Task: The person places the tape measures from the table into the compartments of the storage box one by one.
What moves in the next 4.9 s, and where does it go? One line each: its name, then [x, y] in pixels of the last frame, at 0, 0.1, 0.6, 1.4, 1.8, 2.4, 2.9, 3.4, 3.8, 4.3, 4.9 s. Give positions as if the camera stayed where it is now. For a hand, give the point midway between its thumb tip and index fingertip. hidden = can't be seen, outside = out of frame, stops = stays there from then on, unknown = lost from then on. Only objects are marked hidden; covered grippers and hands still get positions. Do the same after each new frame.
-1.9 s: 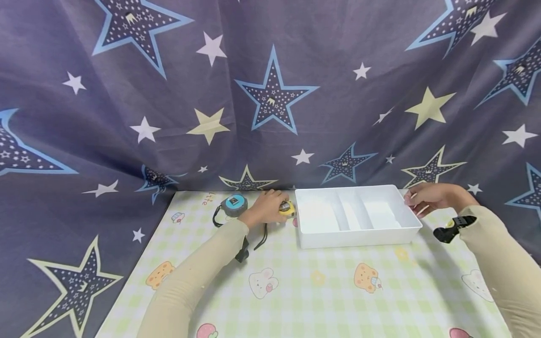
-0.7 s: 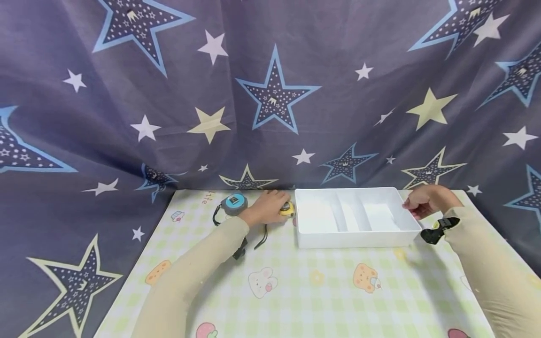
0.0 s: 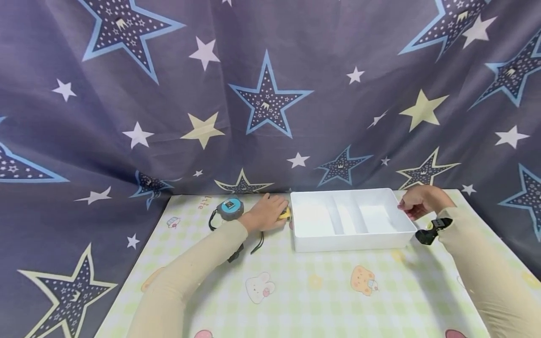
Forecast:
yellow tape measure with black strap: [283, 212] [284, 213] [284, 212] [285, 212] [285, 213] [285, 213] [284, 209] [283, 208] [281, 203] [282, 201] [284, 190]
left hand: [281, 211] [280, 211] [280, 211] [280, 212] [280, 212] [281, 212] [280, 209] [279, 207] [278, 203] [279, 200] [281, 188]

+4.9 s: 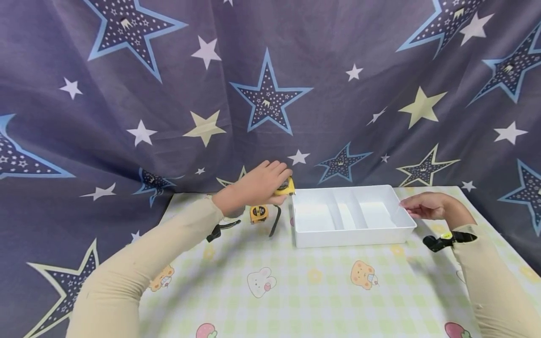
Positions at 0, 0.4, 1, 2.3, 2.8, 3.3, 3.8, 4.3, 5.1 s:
yellow tape measure with black strap: [285, 186] [288, 169] [307, 143] [391, 145] [408, 153] [414, 156] [410, 170] [403, 180] [394, 194]
left hand: [282, 185] [286, 167] [305, 142] [385, 143] [402, 149] [408, 153] [404, 167] [396, 177] [387, 190]

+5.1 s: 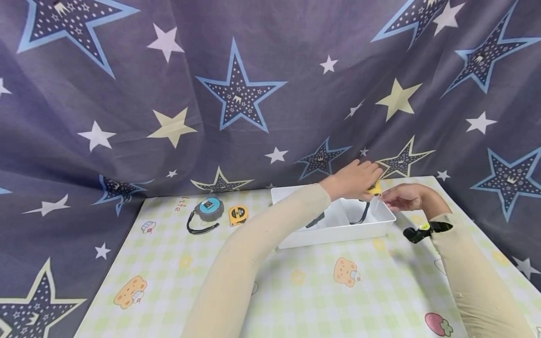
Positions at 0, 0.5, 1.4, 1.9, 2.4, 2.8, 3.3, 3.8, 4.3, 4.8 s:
yellow tape measure with black strap: [373, 189] [372, 195] [370, 205] [366, 206] [368, 209] [368, 212] [365, 211] [363, 208] stops
left hand: [367, 186] [366, 192] [364, 203] [360, 203] [362, 207] [363, 209] [362, 208] [356, 206] stops

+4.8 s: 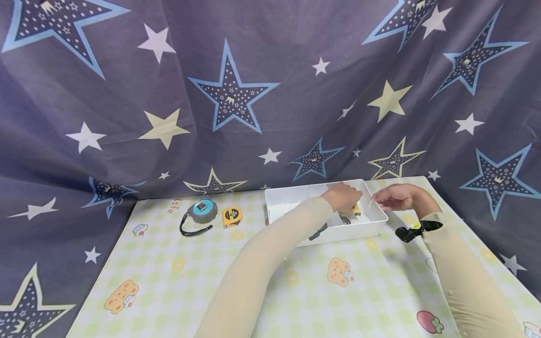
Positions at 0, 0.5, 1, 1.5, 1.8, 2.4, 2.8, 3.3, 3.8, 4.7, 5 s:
left hand: [346, 204] [346, 199] [353, 195] [349, 192] [331, 186] [264, 190] [244, 201] [236, 211] [233, 214] stops

